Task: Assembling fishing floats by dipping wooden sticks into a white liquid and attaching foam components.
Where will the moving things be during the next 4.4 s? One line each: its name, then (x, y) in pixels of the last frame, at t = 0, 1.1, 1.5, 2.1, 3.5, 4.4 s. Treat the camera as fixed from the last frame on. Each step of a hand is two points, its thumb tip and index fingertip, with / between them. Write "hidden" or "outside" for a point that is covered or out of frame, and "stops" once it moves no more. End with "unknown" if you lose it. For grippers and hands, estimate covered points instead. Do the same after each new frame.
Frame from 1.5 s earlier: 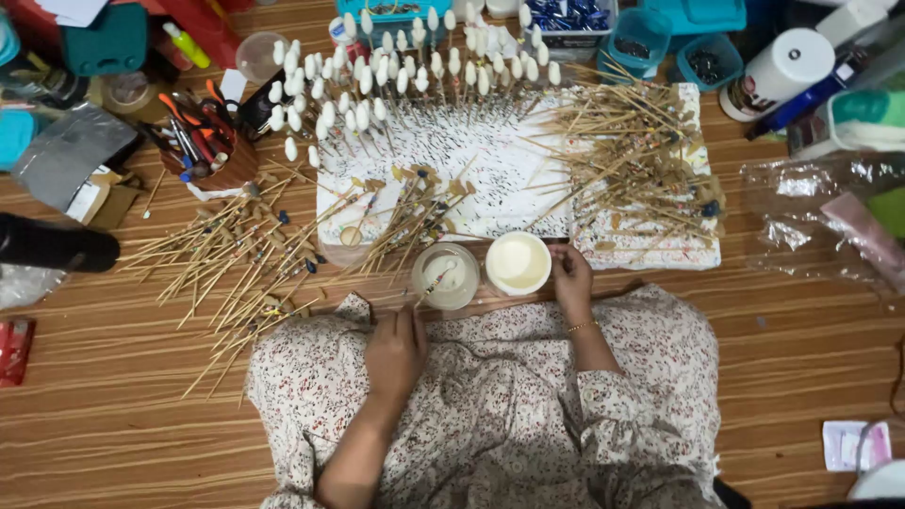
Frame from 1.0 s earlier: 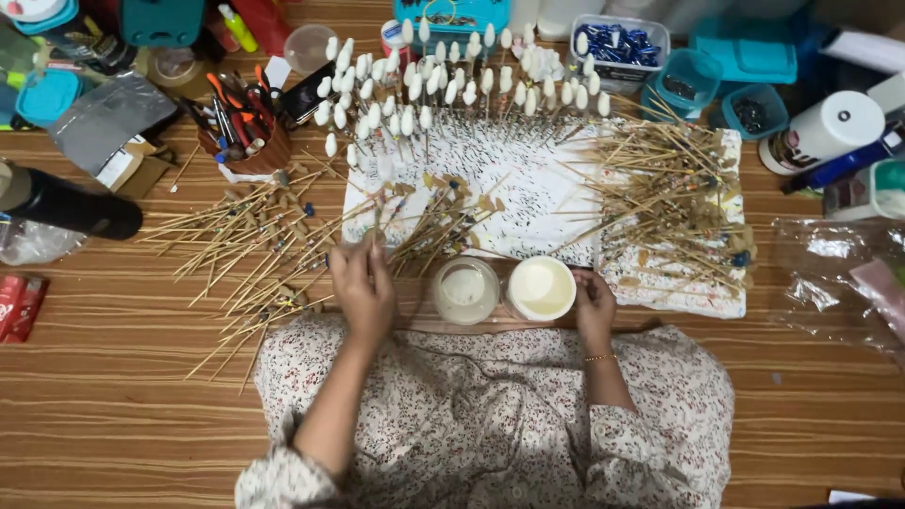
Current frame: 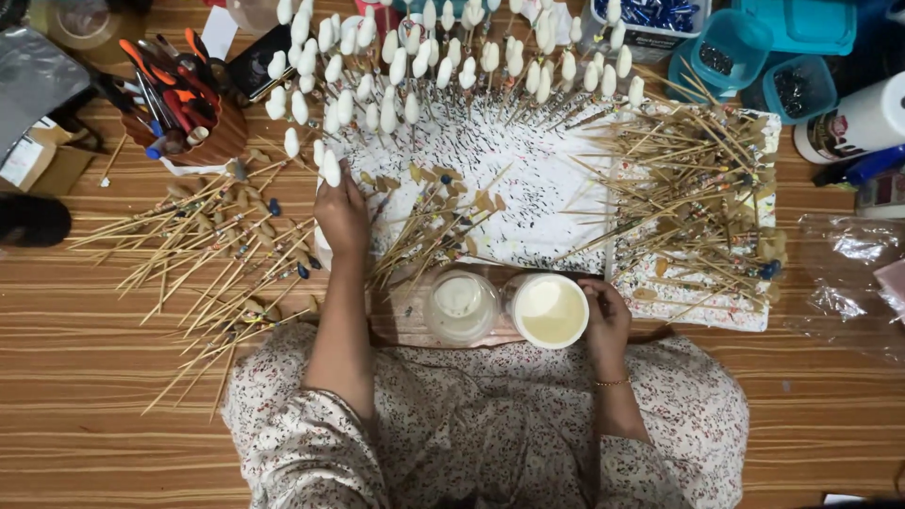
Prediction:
wooden float stick with white-coated tip: (332, 177) (336, 159) stops
wooden float stick with oval tip: hidden hidden hidden hidden (489, 333) (543, 355)
left hand: (347, 177)/(345, 163) (349, 168)/(354, 172) (348, 170)/(348, 168) (378, 213)/(373, 211) (404, 339)/(400, 327) (533, 374)/(536, 367)
right hand: (587, 289)/(581, 282) (586, 292)/(582, 286) (587, 293)/(583, 289) (584, 294)/(581, 287) (572, 334)/(568, 309) (586, 334)/(585, 324)

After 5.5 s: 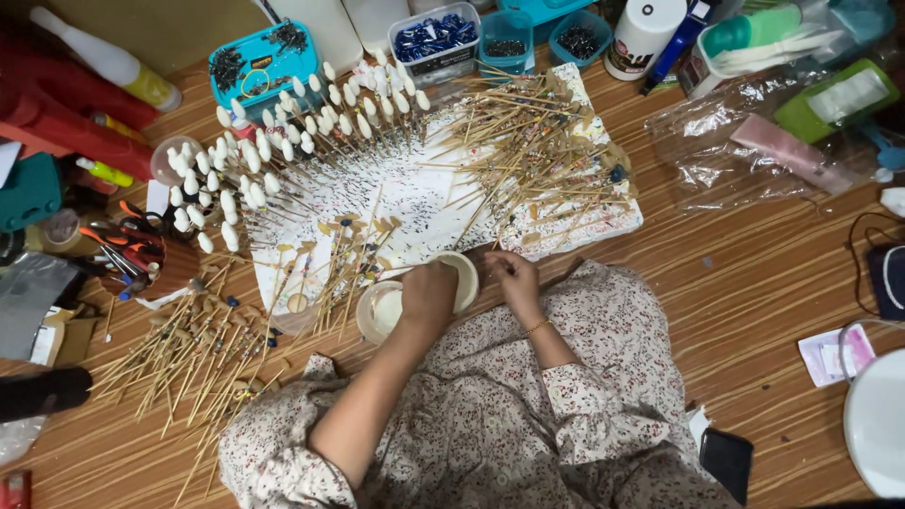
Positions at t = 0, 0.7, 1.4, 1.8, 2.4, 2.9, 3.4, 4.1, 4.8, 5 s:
wooden float stick with oval tip: hidden hidden hidden (428, 293) (427, 303) (420, 305) (431, 313) (422, 308) stops
left hand: (436, 280)/(441, 284) (438, 273)/(445, 279) (441, 279)/(446, 280) (409, 316)/(403, 316) (406, 340)/(407, 332) (400, 339)/(400, 336) (416, 335)/(416, 334) (403, 337)/(400, 325) stops

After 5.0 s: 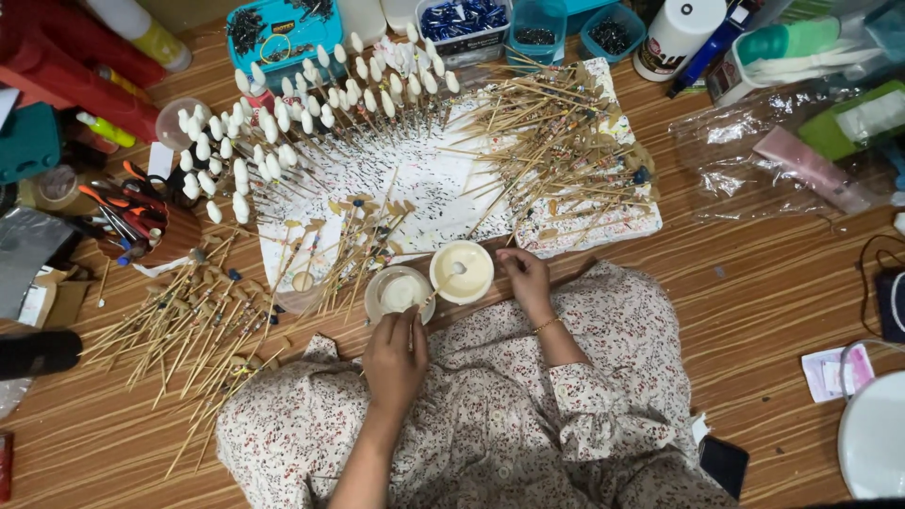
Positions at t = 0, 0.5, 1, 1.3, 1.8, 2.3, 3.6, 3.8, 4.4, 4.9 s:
left hand: (414, 317)/(416, 309) (414, 318)/(416, 311) (413, 323)/(417, 313) (410, 326)/(412, 314) (414, 306)/(418, 300) (444, 274)/(449, 279) (420, 310)/(417, 307) (407, 324)/(410, 316) (414, 321)/(415, 317) (423, 318)/(420, 317)

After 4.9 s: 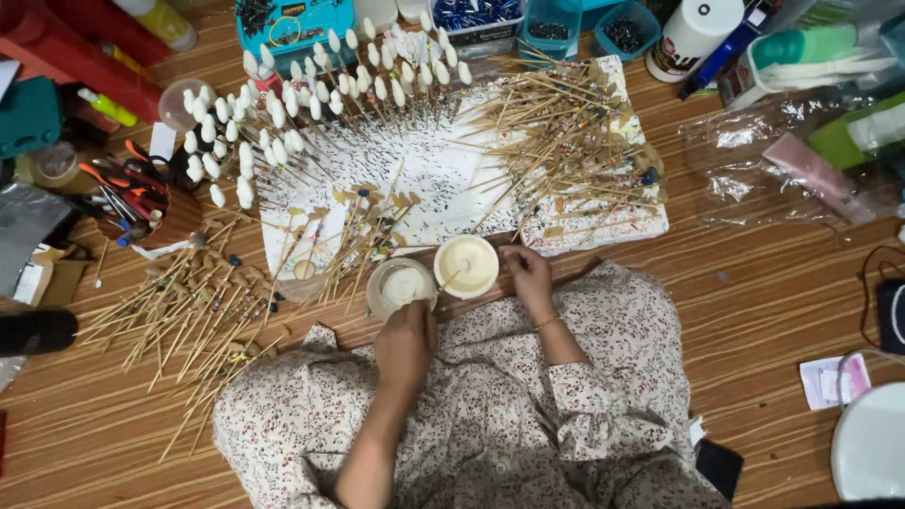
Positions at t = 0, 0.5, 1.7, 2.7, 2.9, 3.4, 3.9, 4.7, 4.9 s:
wooden float stick with oval tip: (443, 287) (444, 287) (444, 290) (431, 325) (408, 306) hidden hidden hidden hidden
left hand: (425, 308)/(422, 306) (427, 309)/(424, 308) (422, 313)/(425, 301) (403, 337)/(410, 338) (372, 323)/(376, 320) (407, 284)/(409, 288) (397, 288)/(403, 298) (415, 280)/(420, 287) (392, 286)/(397, 293)

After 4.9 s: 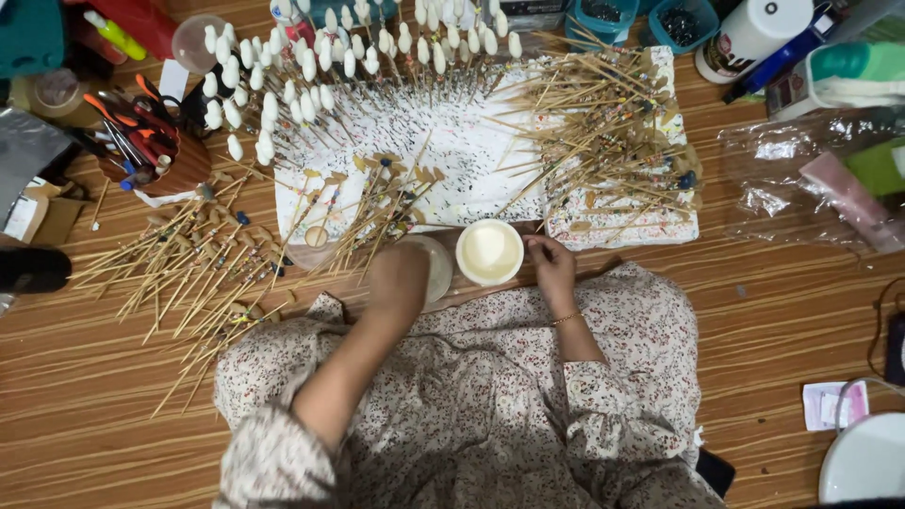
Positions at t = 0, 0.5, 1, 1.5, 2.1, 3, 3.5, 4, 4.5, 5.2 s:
wooden float stick with oval tip: hidden (400, 275) (397, 276) (392, 276) (392, 275) (393, 277) (407, 288) (405, 298) (300, 193) (301, 163)
left hand: (404, 263)/(408, 271) (391, 295)/(385, 295) (391, 291)/(385, 294) (389, 295)/(381, 295) (388, 294)/(381, 299) (384, 292)/(387, 287) (404, 288)/(403, 285) (408, 289)/(409, 285) (308, 191)/(313, 196) (310, 166)/(306, 159)

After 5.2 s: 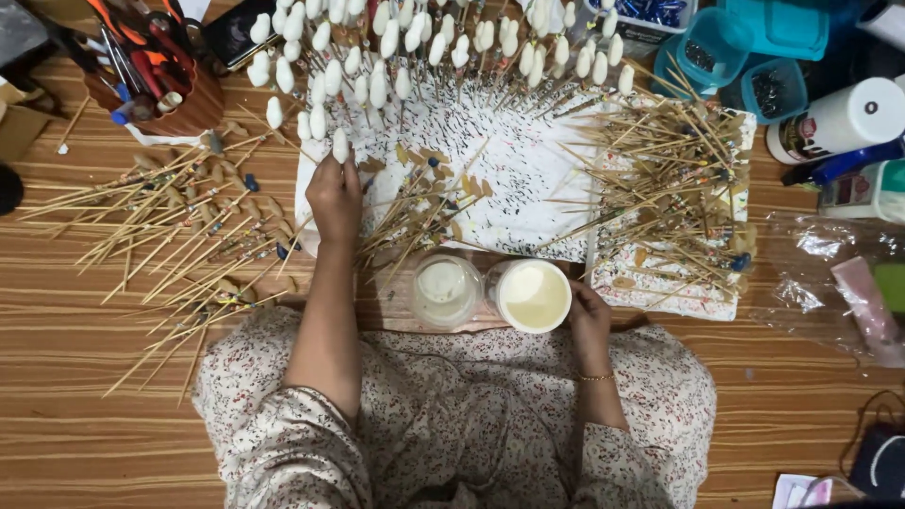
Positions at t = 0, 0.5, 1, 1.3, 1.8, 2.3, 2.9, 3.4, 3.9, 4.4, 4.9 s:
wooden float stick with oval tip: (341, 154) (351, 146) (351, 138) (348, 137) stops
wooden float stick with tan tip: hidden hidden hidden hidden hidden hidden hidden hidden (343, 205) (512, 306) (539, 326)
left hand: (347, 157)/(346, 148) (351, 156)/(351, 149) (353, 153)/(352, 145) (353, 152)/(352, 142) (352, 151)/(347, 139) (352, 149)/(345, 139) (363, 194)/(349, 186) (352, 209)/(348, 202) (351, 214)/(355, 205) (495, 320)/(504, 300) (527, 341)/(531, 338)
right hand: (568, 293)/(563, 281) (565, 294)/(563, 282) (565, 295)/(562, 283) (566, 296)/(563, 286) (565, 299)/(563, 287) (566, 297)/(565, 286) (565, 296)/(563, 286) (564, 292)/(564, 281) (562, 296)/(566, 281) (578, 314)/(578, 295) (573, 323)/(572, 309)

